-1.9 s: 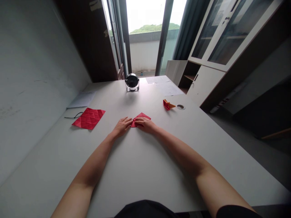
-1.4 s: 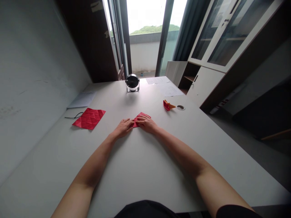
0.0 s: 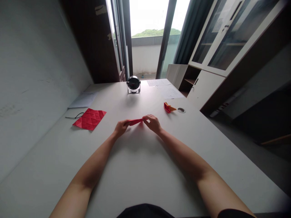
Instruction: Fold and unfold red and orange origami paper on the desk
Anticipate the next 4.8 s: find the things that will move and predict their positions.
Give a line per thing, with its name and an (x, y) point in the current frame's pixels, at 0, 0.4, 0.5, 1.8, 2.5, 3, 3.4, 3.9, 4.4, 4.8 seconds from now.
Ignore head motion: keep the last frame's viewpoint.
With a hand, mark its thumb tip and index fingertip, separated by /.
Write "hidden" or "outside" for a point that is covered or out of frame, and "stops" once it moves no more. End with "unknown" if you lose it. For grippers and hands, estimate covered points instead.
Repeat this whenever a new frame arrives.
folded red origami paper: (136, 122) (138, 118) (138, 120) (133, 129) (136, 132) (130, 124) (128, 122) (133, 125) (138, 123) (137, 120)
left hand: (130, 123)/(133, 122) (131, 122)/(134, 121) (132, 123)/(135, 123) (132, 122)/(133, 124) (135, 124)/(135, 126) (125, 117)/(126, 120) (122, 116)/(122, 117) (128, 118)/(128, 119) (134, 124)/(134, 124) (131, 121)/(131, 121)
right hand: (144, 120)/(142, 120) (144, 117)/(145, 114) (143, 118)/(144, 116) (139, 126)/(137, 125) (138, 125)/(138, 127) (142, 120)/(142, 123) (140, 121)/(138, 124) (136, 124)/(135, 125) (141, 118)/(140, 120) (141, 118)/(138, 121)

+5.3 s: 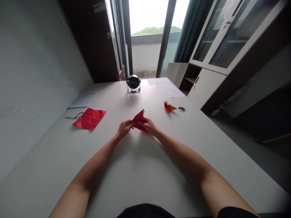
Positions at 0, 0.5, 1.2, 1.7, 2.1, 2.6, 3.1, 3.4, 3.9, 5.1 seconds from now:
folded red origami paper: (139, 121) (139, 121) (132, 116) (135, 120) (136, 121) (134, 117) (130, 115) (133, 120) (135, 124) (135, 125)
left hand: (135, 124)/(135, 124) (135, 124)/(135, 125) (129, 119)/(129, 120) (137, 125)/(138, 125) (138, 127)/(136, 129) (133, 122)/(134, 121) (128, 119)/(128, 118) (130, 120)/(131, 121) (133, 122)/(133, 124) (131, 122)/(134, 121)
right hand: (139, 122)/(137, 120) (139, 122)/(138, 121) (138, 123)/(137, 121) (137, 124)/(137, 126) (141, 119)/(143, 124) (140, 121)/(140, 123) (141, 120)/(141, 123) (140, 121)/(139, 123) stops

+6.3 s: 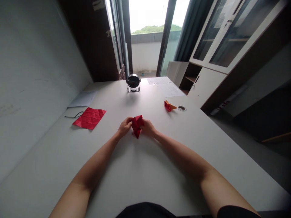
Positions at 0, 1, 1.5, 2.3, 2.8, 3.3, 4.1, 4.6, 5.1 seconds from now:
right hand: (140, 126)/(138, 124) (140, 123)/(140, 122) (143, 120)/(143, 120) (141, 122)/(142, 120) (139, 126)/(140, 120) (140, 125)/(140, 121) (141, 123)/(138, 121) (139, 124)/(137, 119) (138, 127)/(137, 125)

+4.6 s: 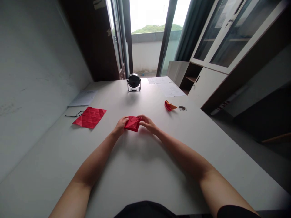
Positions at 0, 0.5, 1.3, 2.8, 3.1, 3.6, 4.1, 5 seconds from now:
folded red origami paper: (133, 124) (134, 126) (137, 127) (136, 128) (137, 127) (143, 128) (137, 119) (138, 117)
left hand: (129, 118)/(130, 118) (132, 119)/(133, 119) (136, 122)/(137, 122) (134, 121)/(134, 123) (135, 121)/(134, 123) (138, 127)/(138, 129) (131, 118)/(132, 120) (132, 120)/(133, 119)
right hand: (139, 123)/(137, 118) (138, 126)/(137, 124) (139, 122)/(140, 121) (138, 122)/(141, 124) (141, 119)/(143, 122) (143, 116)/(145, 121) (148, 112)/(144, 114) (144, 116)/(143, 115)

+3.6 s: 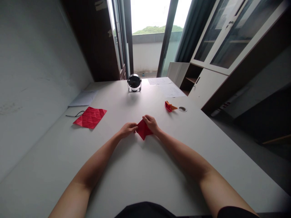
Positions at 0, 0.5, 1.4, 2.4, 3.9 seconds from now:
folded red origami paper: (143, 129) (138, 119) (139, 118) (136, 128) (137, 127)
left hand: (139, 128)/(139, 130) (132, 119)/(133, 121) (133, 120)/(134, 120) (136, 123)/(137, 123) (136, 124)/(137, 125)
right hand: (143, 117)/(145, 121) (149, 113)/(145, 114) (144, 117)/(143, 116) (139, 123)/(139, 122) (142, 118)/(143, 124)

